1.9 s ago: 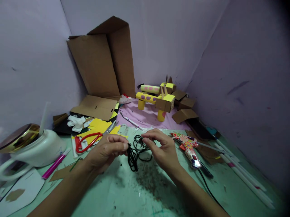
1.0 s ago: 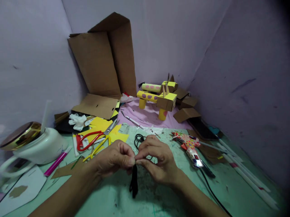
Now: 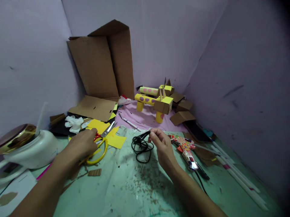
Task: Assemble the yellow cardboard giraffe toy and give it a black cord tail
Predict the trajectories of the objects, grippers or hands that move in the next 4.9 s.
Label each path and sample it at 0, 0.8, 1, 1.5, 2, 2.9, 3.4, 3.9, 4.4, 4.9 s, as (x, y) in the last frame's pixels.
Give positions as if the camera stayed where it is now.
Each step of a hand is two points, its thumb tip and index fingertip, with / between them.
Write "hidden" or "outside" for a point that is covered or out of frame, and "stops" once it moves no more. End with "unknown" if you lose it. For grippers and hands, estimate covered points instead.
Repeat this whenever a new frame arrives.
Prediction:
small black cord bundle (tail): (143, 137) (155, 123) (155, 122) (153, 123) (150, 124) (142, 134) (139, 136) (152, 126) (155, 126) (149, 132)
scissors with red and yellow handles: (98, 139) (101, 130) (114, 142) (137, 157) (132, 155) (130, 155) (122, 150) (130, 155) (134, 159) (133, 158)
left hand: (93, 142)/(96, 139) (108, 133)/(107, 128) (121, 142)/(125, 142) (137, 175)/(151, 168) (133, 170)/(139, 175) (136, 158)/(143, 160) (132, 148)/(136, 148) (131, 167)/(144, 159) (137, 167)/(147, 172) (136, 166)/(145, 164)
right hand: (150, 133)/(151, 136) (160, 128)/(160, 131) (160, 128)/(161, 131) (162, 126)/(160, 128) (159, 129)/(156, 130) (144, 141)/(145, 144) (148, 137)/(148, 141) (161, 128)/(160, 131) (162, 129)/(162, 131) (155, 139)/(154, 141)

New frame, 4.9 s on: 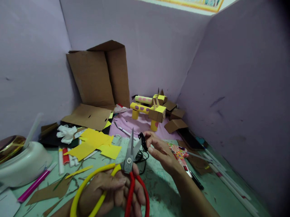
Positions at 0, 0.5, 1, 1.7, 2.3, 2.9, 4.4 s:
small black cord bundle (tail): (143, 142) (138, 149) (134, 149) (133, 152) (130, 166) (126, 170) (123, 168)
scissors with red and yellow handles: (126, 170) (125, 168) (114, 157) (92, 150) (90, 152) stops
left hand: (129, 178)/(138, 176) (131, 174)/(141, 182) (123, 156)/(128, 155) (95, 146)/(94, 146) (135, 162)/(132, 170) (132, 160)/(125, 167) (129, 157)/(122, 162)
right hand: (148, 149)/(148, 151) (140, 161)/(142, 164) (147, 151)/(146, 154) (140, 151)/(143, 156) (133, 164)/(131, 163) (133, 159)/(130, 161) (134, 155)/(131, 156)

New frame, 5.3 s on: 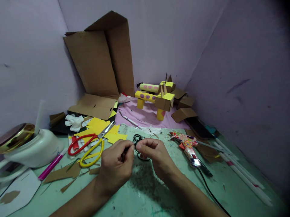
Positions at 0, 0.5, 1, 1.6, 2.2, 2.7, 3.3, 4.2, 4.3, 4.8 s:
small black cord bundle (tail): (126, 153) (135, 150) (135, 156) (135, 156) (133, 153) (132, 150) (138, 153) (136, 155) (137, 159) (133, 157)
left hand: (133, 146)/(135, 151) (135, 145)/(134, 149) (137, 150)/(134, 154) (138, 150)/(134, 154) (135, 145)/(132, 150) (131, 145)/(131, 151) (136, 153)/(134, 162) (133, 155)/(133, 164) (136, 160)/(132, 167) (136, 150)/(131, 154)
right hand: (135, 146)/(137, 149) (138, 147)/(138, 152) (140, 152)/(139, 156) (140, 147)/(139, 153) (137, 151)/(136, 155) (137, 151)/(135, 154) (141, 147)/(140, 151) (139, 150)/(139, 155) (138, 152)/(139, 157) (138, 152)/(134, 148)

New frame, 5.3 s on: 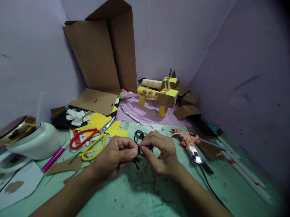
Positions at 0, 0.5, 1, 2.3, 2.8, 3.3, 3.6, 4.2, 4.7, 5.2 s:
small black cord bundle (tail): (137, 157) (136, 145) (138, 160) (133, 148) (136, 152) (132, 147) (132, 147) (132, 149) (132, 154) (139, 151)
left hand: (142, 151)/(136, 156) (136, 144)/(136, 151) (139, 161)/(135, 168) (137, 142)/(134, 146) (141, 147)/(139, 151) (135, 143)/(133, 147) (136, 143)/(134, 146) (135, 142)/(133, 148) (133, 155)/(133, 166) (137, 152)/(138, 158)
right hand: (142, 147)/(140, 151) (140, 148)/(138, 153) (137, 158)/(141, 163) (136, 150)/(135, 137) (141, 142)/(140, 147) (138, 143)/(135, 137) (138, 143)/(133, 140) (139, 146)/(137, 149) (139, 149)/(139, 154) (140, 150)/(142, 152)

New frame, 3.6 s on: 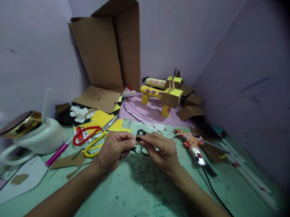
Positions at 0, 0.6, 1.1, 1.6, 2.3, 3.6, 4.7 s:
small black cord bundle (tail): (135, 146) (135, 147) (135, 152) (142, 150) (139, 141) (134, 149) (133, 149)
left hand: (139, 142)/(137, 145) (139, 141)/(136, 147) (136, 153)/(136, 165) (141, 150)/(141, 157) (137, 141)/(138, 148) (139, 137)/(137, 147) (140, 144)/(137, 148)
right hand: (141, 142)/(136, 138) (142, 145)/(140, 148) (142, 148)/(142, 152) (143, 148)/(146, 151) (143, 143)/(139, 148) (143, 142)/(140, 146) (141, 143)/(138, 135)

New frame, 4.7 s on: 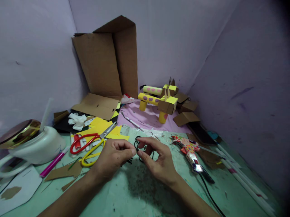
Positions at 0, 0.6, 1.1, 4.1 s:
left hand: (138, 152)/(135, 155) (139, 153)/(134, 157) (142, 152)/(140, 149) unknown
right hand: (139, 150)/(136, 143) (140, 154)/(135, 151) (143, 149)/(142, 154) (188, 156)/(191, 154)

